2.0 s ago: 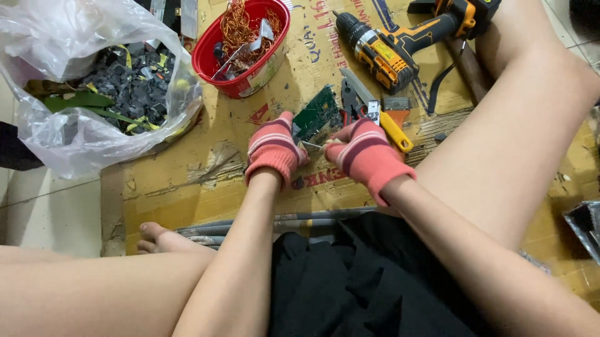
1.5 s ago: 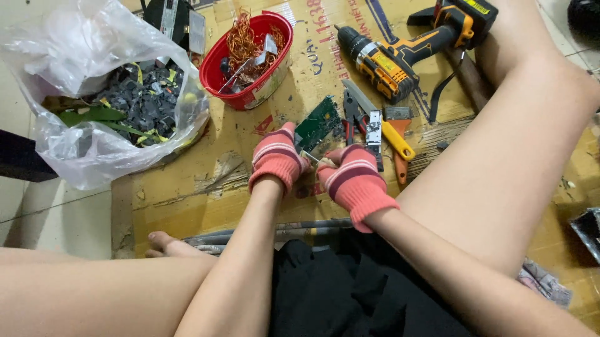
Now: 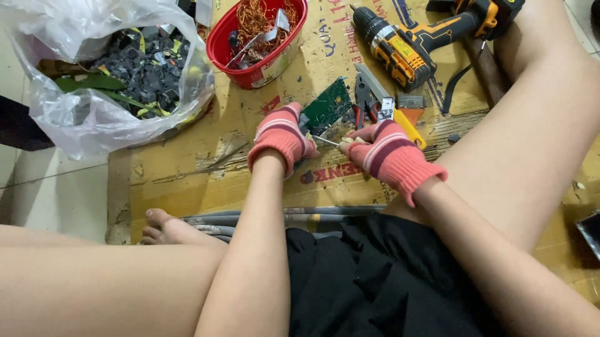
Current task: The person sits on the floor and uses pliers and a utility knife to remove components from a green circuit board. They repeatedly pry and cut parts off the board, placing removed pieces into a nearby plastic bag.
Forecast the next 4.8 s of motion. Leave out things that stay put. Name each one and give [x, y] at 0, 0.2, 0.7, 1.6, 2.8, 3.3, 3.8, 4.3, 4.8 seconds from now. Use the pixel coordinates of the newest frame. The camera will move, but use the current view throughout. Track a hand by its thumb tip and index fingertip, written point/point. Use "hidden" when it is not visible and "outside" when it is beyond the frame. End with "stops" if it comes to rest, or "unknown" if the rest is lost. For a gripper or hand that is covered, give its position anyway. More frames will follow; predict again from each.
green circuit board: [320, 114] [323, 113] [320, 116] [319, 116] [299, 120] [293, 120] [297, 120] [298, 122] [295, 98]
screwdriver with wrapped handle: [346, 145] [338, 143] [315, 143] [332, 173] stops
red and black pliers: [365, 103] [365, 103] [365, 103] [365, 103] [414, 95] [409, 89] [420, 56] [441, 45] [429, 53]
left hand: [300, 143]/[284, 125] [301, 144]/[285, 126] [303, 145]/[287, 124] [306, 148]/[291, 122] [303, 156]/[290, 122] [298, 157]/[286, 128] [303, 156]/[292, 124] [304, 159]/[290, 126] [304, 143]/[287, 108]
right hand: [351, 151]/[346, 144] [337, 150]/[335, 142] [323, 173]/[329, 164] [344, 145]/[349, 133] [350, 144]/[364, 138] [329, 126]/[337, 135] [345, 122]/[329, 108] [349, 118]/[345, 99] [345, 139]/[338, 106]

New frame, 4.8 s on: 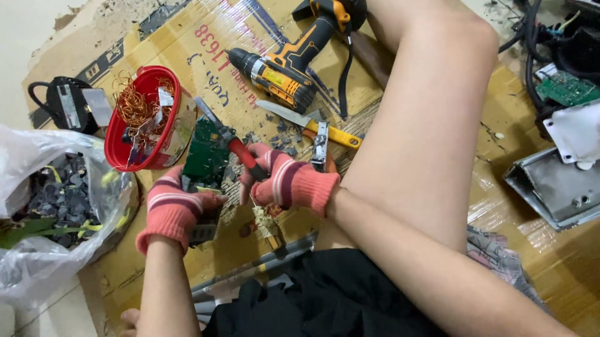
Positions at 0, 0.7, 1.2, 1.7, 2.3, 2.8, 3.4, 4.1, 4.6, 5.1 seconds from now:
green circuit board: [205, 167] [198, 166] [206, 163] [183, 153] [204, 147] [230, 136] [234, 138] [224, 151] [210, 165] [199, 154]
red and black pliers: [234, 145] [232, 174] [234, 183] [251, 178] [247, 177] [268, 180] [275, 174] [261, 170] [258, 177] [247, 176]
left hand: [231, 205]/[205, 176] [221, 201]/[196, 177] [221, 199]/[204, 179] [208, 188]/[188, 162] [218, 178]/[198, 151] [233, 172]/[215, 141] [233, 172]/[221, 159] [234, 187]/[211, 160] [233, 195]/[209, 188] [233, 191]/[209, 171]
right hand: [257, 195]/[242, 163] [259, 206]/[247, 191] [269, 207]/[252, 184] [280, 208]/[263, 172] [283, 216]/[271, 177] [291, 208]/[291, 203] [293, 195]/[300, 192] [301, 180]/[289, 157] [284, 203]/[283, 169] [278, 199]/[279, 194]

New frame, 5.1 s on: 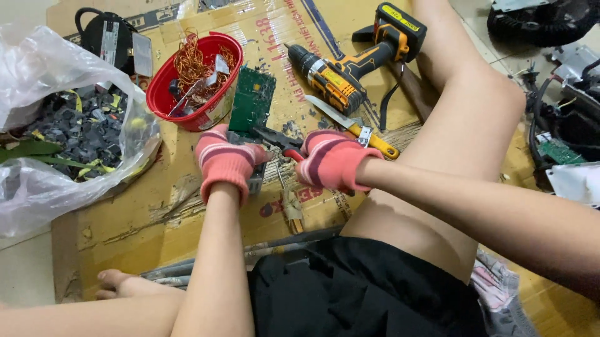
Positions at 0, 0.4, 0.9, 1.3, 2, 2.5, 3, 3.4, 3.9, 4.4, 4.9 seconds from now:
green circuit board: [249, 112] [255, 100] [258, 142] [272, 130] [344, 123] [408, 118] stops
red and black pliers: [289, 147] [291, 153] [309, 153] [370, 142] [345, 147] [360, 152] [373, 126] stops
small dark electronic component: hidden hidden hidden [319, 94] [298, 97] [257, 128] [286, 145] [283, 147] [263, 139] [200, 117] hidden
left hand: [267, 158]/[245, 135] [264, 140]/[243, 122] [254, 137]/[254, 132] [269, 175]/[259, 147] [287, 94]/[284, 94] [250, 109]/[254, 122] [276, 139]/[276, 141] [282, 147]/[279, 151] [258, 131]/[257, 140] [191, 106]/[194, 108] [48, 134]/[57, 130]
right hand: [313, 176]/[312, 173] [300, 169]/[291, 164] [333, 170]/[319, 170] [403, 168]/[384, 160] [339, 181]/[317, 178] [330, 149]/[328, 160] [306, 155]/[303, 148] [302, 149]/[296, 141] [295, 155]/[290, 147] [306, 141]/[297, 154] [304, 149]/[298, 153]

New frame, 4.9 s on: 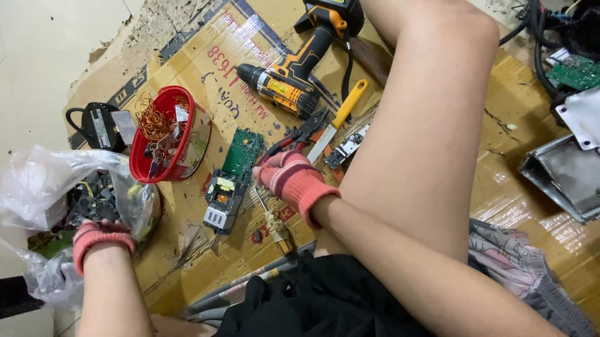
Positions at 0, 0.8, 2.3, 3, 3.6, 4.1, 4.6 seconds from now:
green circuit board: [232, 178] [232, 178] [232, 178] [227, 170] [216, 173] [184, 163] [213, 148]
left hand: [86, 231]/[87, 226] [65, 218]/[65, 209] [258, 165]/[244, 152] [248, 189]/[209, 190] [241, 188]/[198, 194] [219, 161]/[203, 181] [257, 149]/[238, 167]
right hand: [259, 174]/[261, 176] [259, 182]/[264, 177] [287, 126]/[271, 146] [280, 158]/[276, 163] [279, 152]/[279, 146] [270, 155]/[269, 161] [238, 204]/[260, 190]

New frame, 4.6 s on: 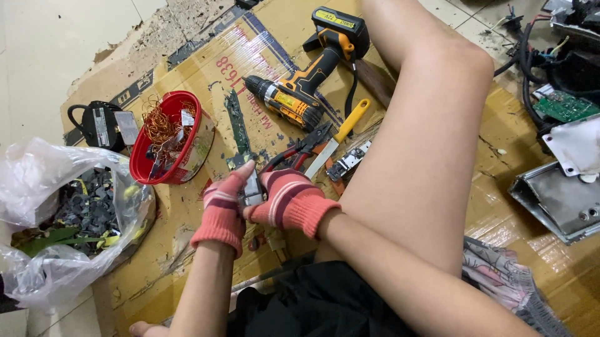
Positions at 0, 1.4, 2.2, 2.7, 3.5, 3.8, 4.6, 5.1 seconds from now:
green circuit board: [243, 150] [146, 186] [210, 148] [169, 171] [143, 206] [189, 192] [171, 210] [190, 204]
yellow-handled utility knife: [338, 138] [338, 138] [338, 138] [346, 128] [243, 148] [237, 176] [245, 171] [254, 176]
left hand: [263, 158]/[239, 175] [197, 169]/[199, 165] [283, 157]/[271, 151] [257, 155]/[257, 150] [201, 163]/[226, 152] [233, 176]/[247, 169] [270, 189]/[270, 174] [272, 193]/[276, 169]
right hand: [240, 211]/[261, 199] [277, 169]/[278, 177] [324, 159]/[330, 159] [356, 128]/[347, 110] [260, 149]/[256, 142] [246, 180]/[241, 145] [251, 172]/[256, 153] [262, 176]/[259, 148]

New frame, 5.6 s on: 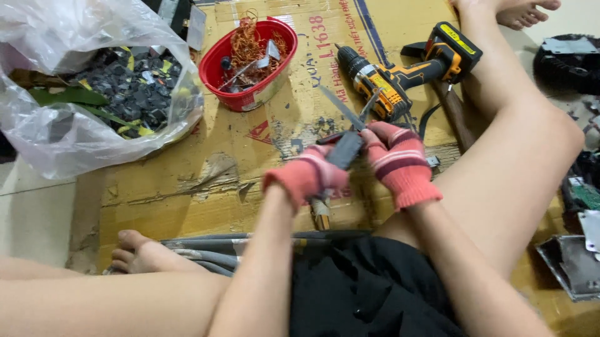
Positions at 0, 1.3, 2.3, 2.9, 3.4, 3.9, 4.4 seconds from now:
green circuit board: [349, 143] [340, 140] [323, 144] stops
yellow-handled utility knife: [359, 124] [354, 149] [382, 159] [383, 159] [374, 162] [368, 167] [373, 168]
left hand: [342, 173]/[335, 150] [334, 168]/[337, 166] [322, 165]/[325, 167] [326, 172]/[329, 172] [323, 171]/[319, 168] [323, 167]/[315, 160] [325, 169]/[319, 166]
right hand: [363, 133]/[360, 127] [361, 156]/[355, 125] [401, 169]/[382, 158] [398, 172]/[385, 163] [388, 177]/[377, 167] [378, 176]/[369, 173] [385, 178]/[374, 174]

